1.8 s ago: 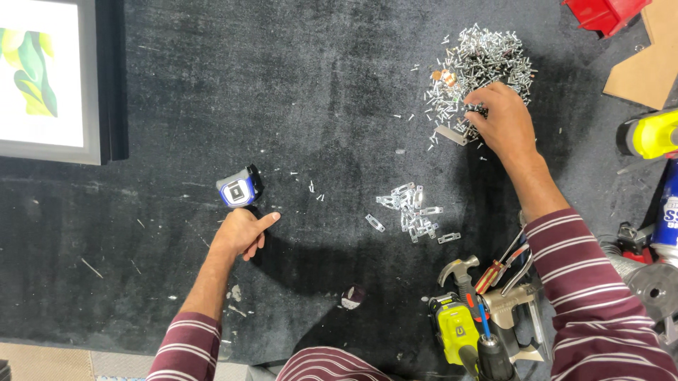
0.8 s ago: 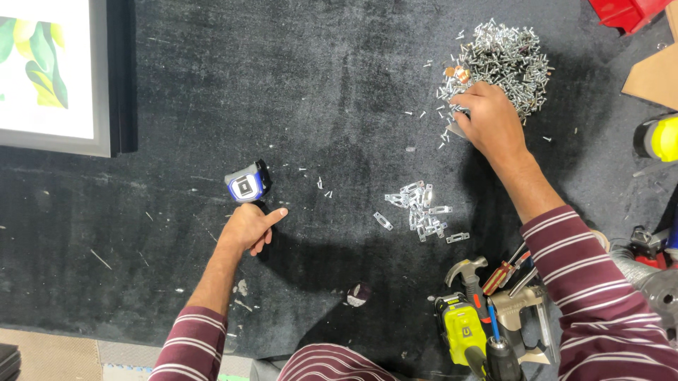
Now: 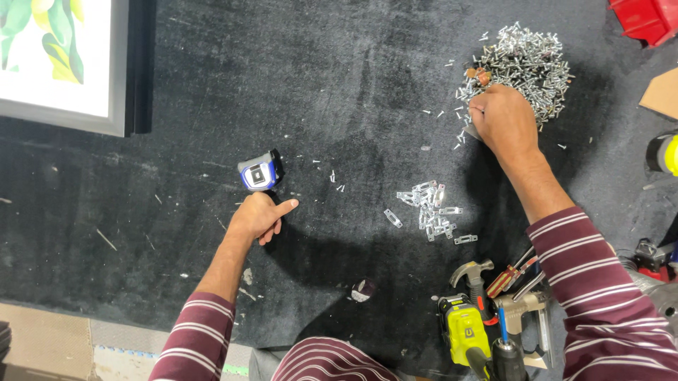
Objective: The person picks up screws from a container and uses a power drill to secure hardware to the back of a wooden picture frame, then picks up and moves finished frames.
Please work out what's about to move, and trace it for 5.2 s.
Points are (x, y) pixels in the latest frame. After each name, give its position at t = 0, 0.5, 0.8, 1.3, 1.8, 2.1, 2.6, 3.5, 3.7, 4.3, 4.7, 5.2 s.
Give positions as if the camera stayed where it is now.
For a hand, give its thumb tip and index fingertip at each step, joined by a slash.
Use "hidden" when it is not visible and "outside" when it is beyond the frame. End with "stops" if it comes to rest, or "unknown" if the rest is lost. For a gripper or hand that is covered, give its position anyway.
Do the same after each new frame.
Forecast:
small silver screw: hidden (470, 110) (469, 107) (354, 182) stops
small silver screw: hidden hidden hidden hidden hidden hidden hidden (464, 146) (451, 152) (364, 177) hidden hidden
right hand: (473, 114)/(474, 114) (472, 113)/(472, 110) (470, 109)/(469, 105) (358, 177)/(360, 174) (420, 140)/(419, 141) (481, 127)/(480, 120) (394, 161)/(392, 159) (460, 145)/(463, 145) (446, 150)/(446, 151) (365, 175)/(367, 172) (523, 159)/(533, 153) (500, 152)/(521, 140)

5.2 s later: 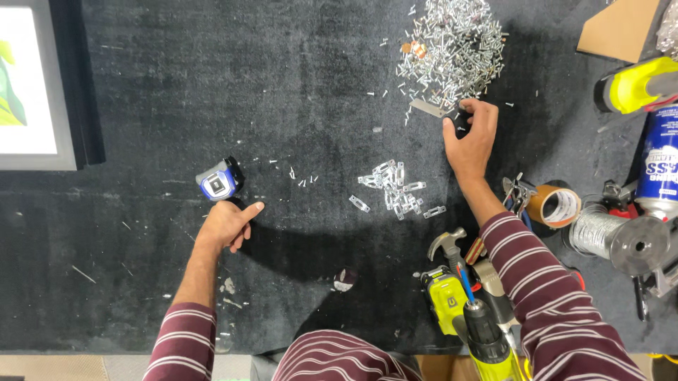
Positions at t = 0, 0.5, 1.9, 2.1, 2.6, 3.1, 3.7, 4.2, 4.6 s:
right hand: (447, 118)/(462, 103) (450, 110)/(454, 100) (455, 82)/(445, 69) (450, 77)/(447, 71) (447, 78)/(449, 77) (434, 77)/(428, 69) (381, 94)/(374, 89) (440, 69)/(441, 73) (446, 66)/(447, 60)

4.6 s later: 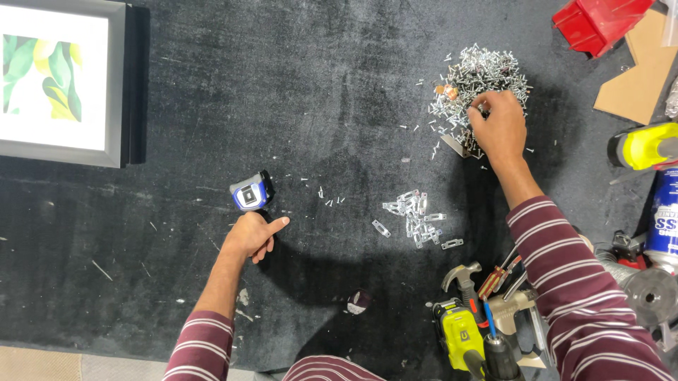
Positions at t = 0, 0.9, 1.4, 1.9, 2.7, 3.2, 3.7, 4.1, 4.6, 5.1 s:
right hand: (473, 111)/(475, 107) (473, 91)/(467, 90) (490, 98)/(488, 88) (513, 108)/(513, 97) (452, 106)/(436, 92) (454, 95)/(449, 90) (442, 99)/(444, 96) (442, 99)/(444, 95) (445, 105)/(439, 95) (447, 116)/(440, 109)

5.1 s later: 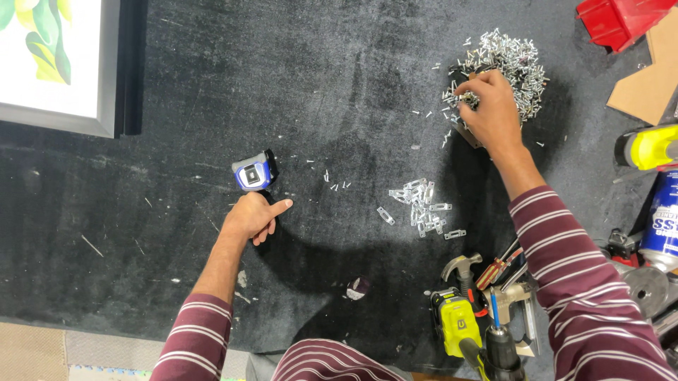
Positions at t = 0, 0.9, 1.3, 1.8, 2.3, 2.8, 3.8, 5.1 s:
small silver screw: hidden hidden (441, 88) (376, 132) (324, 178) hidden hidden hidden
right hand: (464, 102)/(458, 94) (443, 100)/(446, 89) (441, 87)/(439, 86) (381, 126)/(374, 117) (332, 174)/(325, 176) (338, 183)/(328, 161) (337, 179)/(325, 174) (351, 176)/(345, 173)

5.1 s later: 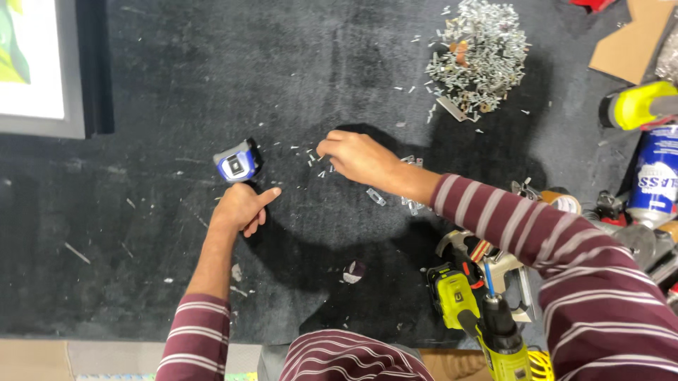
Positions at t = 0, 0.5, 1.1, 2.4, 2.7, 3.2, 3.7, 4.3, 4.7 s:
wide-head silver screw: hidden hidden hidden hidden hidden hidden (495, 108) (491, 107) (458, 106)
right hand: (334, 158)/(328, 156) (486, 104)/(485, 93) (477, 104)/(477, 97) (457, 114)/(450, 108) (518, 119)/(519, 106) (498, 114)/(503, 103) (496, 113)/(502, 101) (500, 110)/(496, 104) (462, 106)/(456, 103)

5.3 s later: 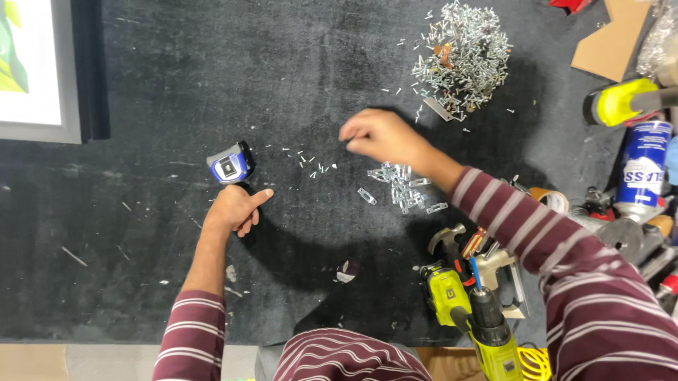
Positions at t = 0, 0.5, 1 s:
right hand: (350, 146)/(344, 138) (498, 118)/(498, 106) (479, 115)/(480, 94)

